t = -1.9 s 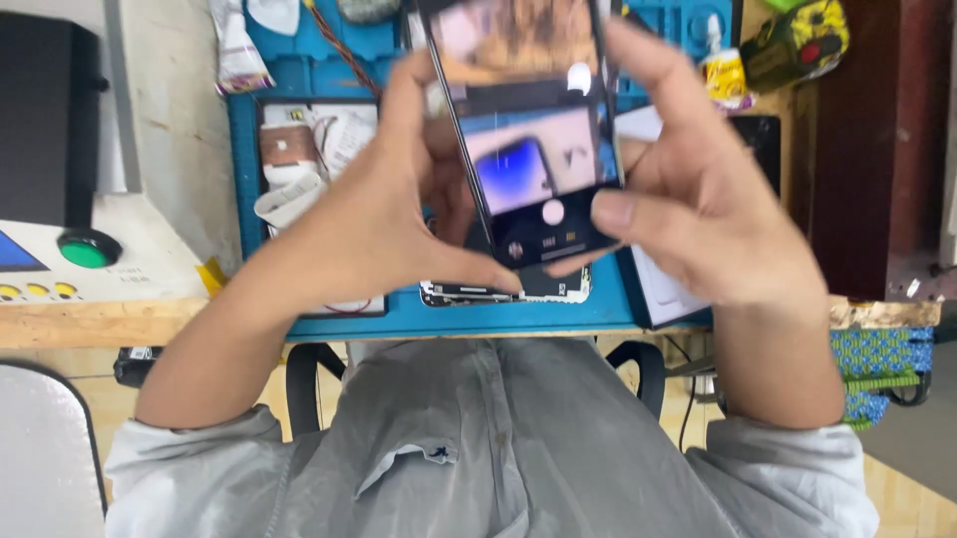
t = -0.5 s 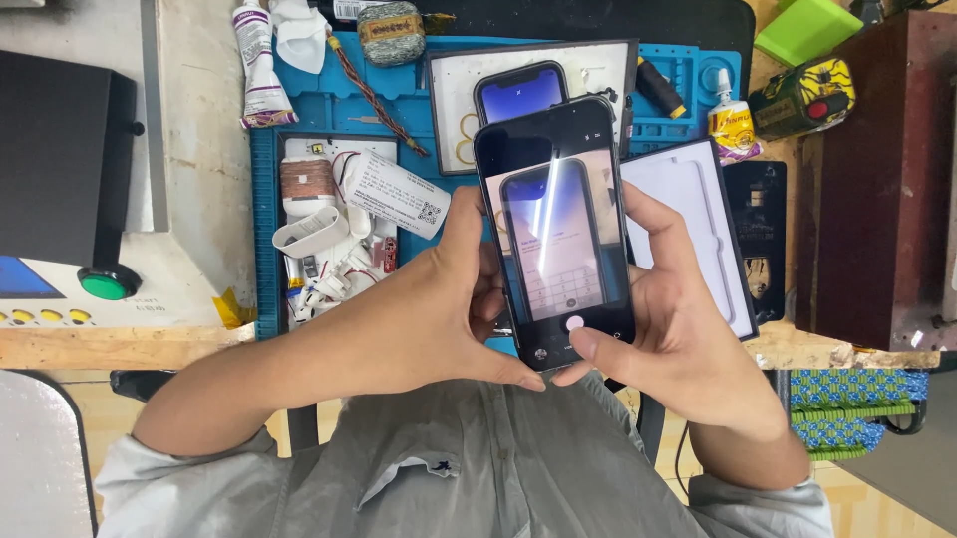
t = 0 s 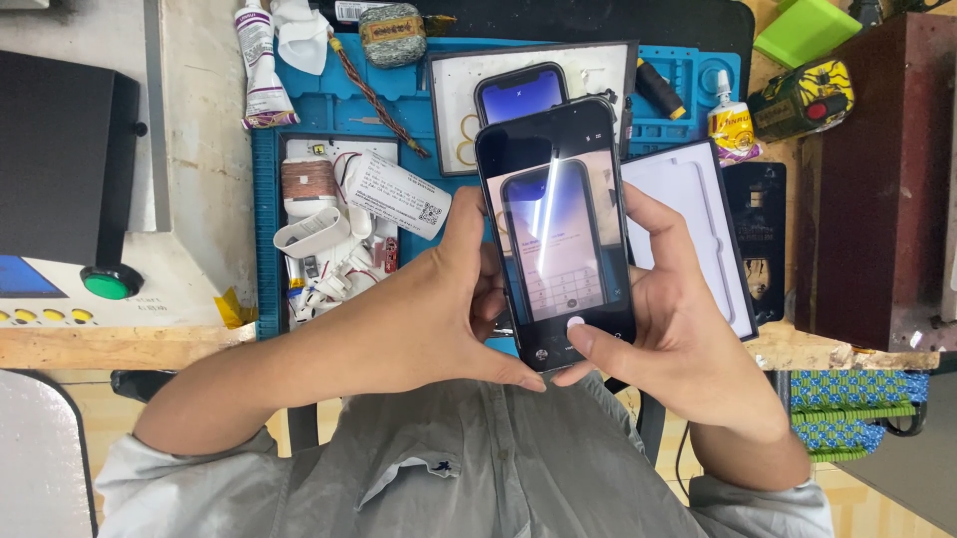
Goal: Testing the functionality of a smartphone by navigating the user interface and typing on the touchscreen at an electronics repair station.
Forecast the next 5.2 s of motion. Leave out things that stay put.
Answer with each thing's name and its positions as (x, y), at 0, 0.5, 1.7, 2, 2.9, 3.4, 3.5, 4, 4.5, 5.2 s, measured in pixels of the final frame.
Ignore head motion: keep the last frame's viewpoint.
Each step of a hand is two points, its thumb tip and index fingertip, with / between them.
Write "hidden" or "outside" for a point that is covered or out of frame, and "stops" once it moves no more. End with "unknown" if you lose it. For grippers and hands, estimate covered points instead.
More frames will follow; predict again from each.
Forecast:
black smartphone in a clear case: (556, 232) (565, 215) (598, 91) (596, 84) (602, 101) (603, 115) (598, 117) (600, 125) (623, 167) (613, 169)
left hand: (546, 386)/(519, 217) (536, 378)/(523, 206) (524, 284)/(494, 85) (522, 291)/(487, 78) (525, 296)/(496, 97) (529, 306)/(502, 105) (525, 306)/(498, 110) (528, 315)/(503, 119) (538, 333)/(524, 169) (546, 332)/(530, 153)
right hand: (571, 335)/(607, 185) (581, 346)/(626, 172) (640, 204)/(684, 41) (647, 263)/(702, 31) (649, 218)/(698, 65) (657, 209)/(695, 82) (669, 212)/(698, 84) (684, 210)/(706, 93) (619, 249)/(711, 126) (697, 196)/(683, 110)

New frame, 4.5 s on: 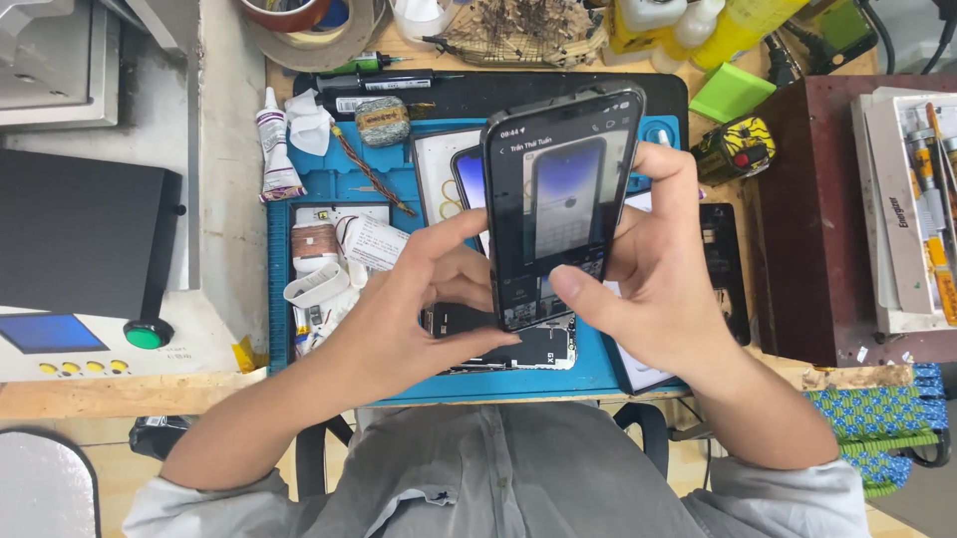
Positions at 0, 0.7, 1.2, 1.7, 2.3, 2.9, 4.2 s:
black smartphone in a clear case: (555, 209) (548, 211) (552, 208) (553, 210) (552, 210) (552, 209) (504, 202)
left hand: (505, 348)/(480, 215) (511, 347)/(487, 203) (504, 358)/(480, 202) (500, 358)/(479, 202) (500, 359)/(474, 203) (501, 358)/(479, 204) (457, 266)/(479, 172)
right hand: (555, 272)/(614, 175) (603, 227)/(594, 165) (651, 223)/(612, 163) (643, 226)/(611, 167) (642, 227)/(614, 170) (641, 226)/(611, 169) (575, 224)/(544, 154)

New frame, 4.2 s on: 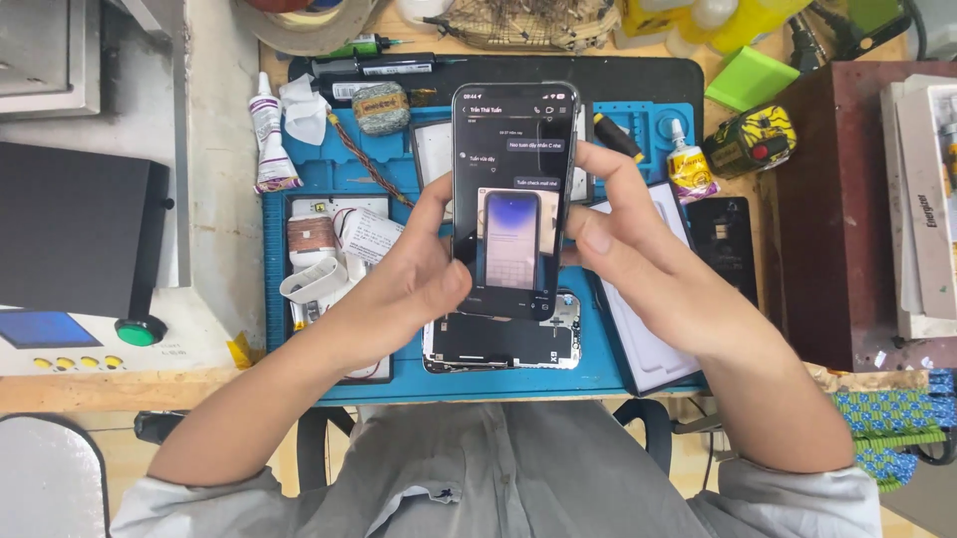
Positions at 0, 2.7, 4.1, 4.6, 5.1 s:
black smartphone in a clear case: (511, 202) (348, 102) (373, 114) stops
left hand: (460, 273)/(484, 168) (281, 112)/(364, 61) (287, 118)/(357, 66) (280, 118)/(362, 70) (277, 112)/(371, 62)
right hand: (587, 227)/(554, 150) outside/(545, 412) (512, 262)/(518, 259) (506, 259)/(519, 259) (528, 225)/(536, 229)

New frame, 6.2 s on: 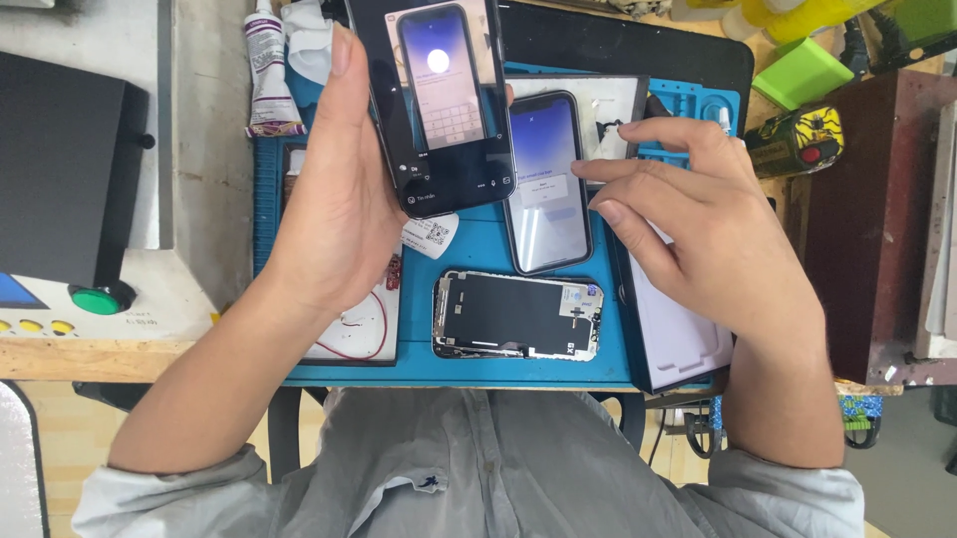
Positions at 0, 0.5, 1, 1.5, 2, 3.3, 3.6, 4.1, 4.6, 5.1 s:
black smartphone in a clear case: (435, 78) (440, 71) (426, 59) (424, 64) (430, 60) (426, 53) (426, 52) (430, 55) (475, 73) (519, 112)
left hand: (343, 51)/outside (355, 32)/outside (346, 14)/outside (335, 30)/outside (346, 42)/outside (329, 43)/outside (331, 40)/outside (330, 46)/outside (362, 125)/(439, 26) (401, 172)/(458, 79)
right hand: (607, 205)/(611, 215) (604, 207)/(606, 211) (583, 216)/(581, 206) (602, 204)/(599, 205) (625, 191)/(617, 170) (624, 205)/(609, 185) (624, 205)/(610, 184) (645, 208)/(627, 164) (572, 225)/outside (540, 288)/outside

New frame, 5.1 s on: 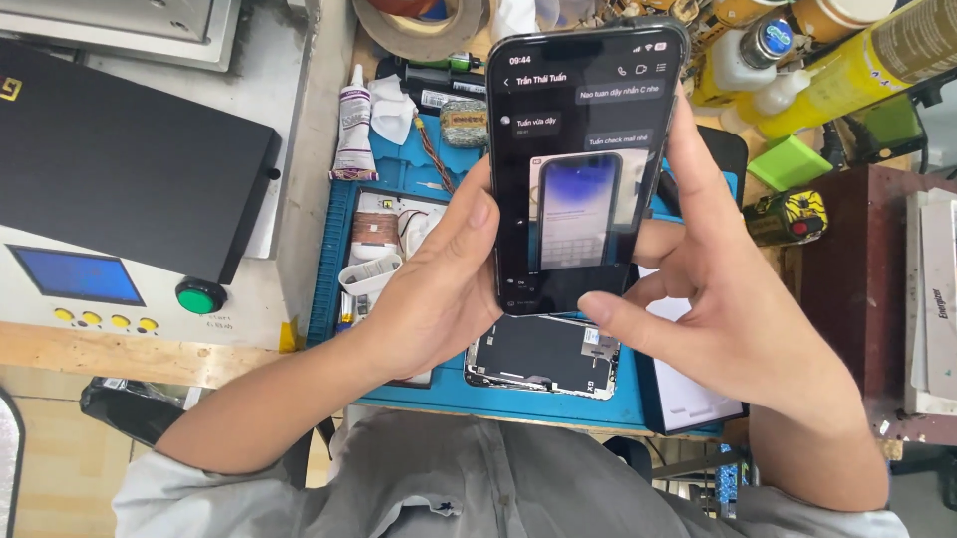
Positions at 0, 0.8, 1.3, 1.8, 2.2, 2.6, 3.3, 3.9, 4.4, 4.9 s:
black smartphone in a clear case: (577, 169) (563, 159) (556, 156) (554, 155) (549, 157) (554, 157) (551, 158) (550, 156) (538, 154) (525, 152)
left hand: (486, 205)/(525, 143) (488, 186)/(531, 128) (488, 183)/(532, 121) (485, 182)/(523, 121) (485, 179)/(527, 120) (484, 180)/(526, 125) (482, 180)/(527, 125) (477, 180)/(508, 124) (464, 170)/(524, 134) (438, 165)/(511, 138)
right hand: (586, 303)/(677, 92) (571, 259)/(649, 83) (588, 241)/(646, 82) (589, 239)/(645, 81) (589, 239)/(643, 82) (590, 240)/(643, 83) (585, 242)/(644, 82) (591, 238)/(642, 82) (598, 226)/(629, 94) (595, 228)/(629, 96)

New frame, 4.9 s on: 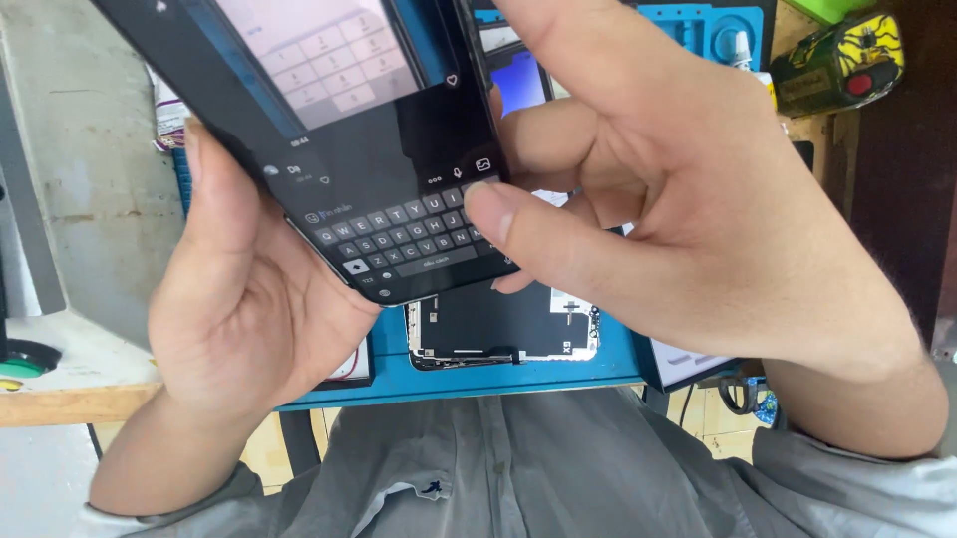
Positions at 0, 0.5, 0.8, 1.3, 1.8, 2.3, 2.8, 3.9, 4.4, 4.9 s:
left hand: (211, 135)/(358, 46) (251, 152)/(317, 33) (232, 165)/(330, 31) (234, 160)/(319, 27) (217, 172)/(320, 18) (225, 184)/(320, 20) (233, 165)/(324, 23) (243, 149)/(321, 39) (238, 152)/(323, 30) (244, 154)/(321, 28)
right hand: (479, 210)/outside (469, 232)/outside (463, 252)/outside (459, 265)/outside (463, 267)/outside (459, 263)/outside (461, 256)/outside (460, 237)/outside stops

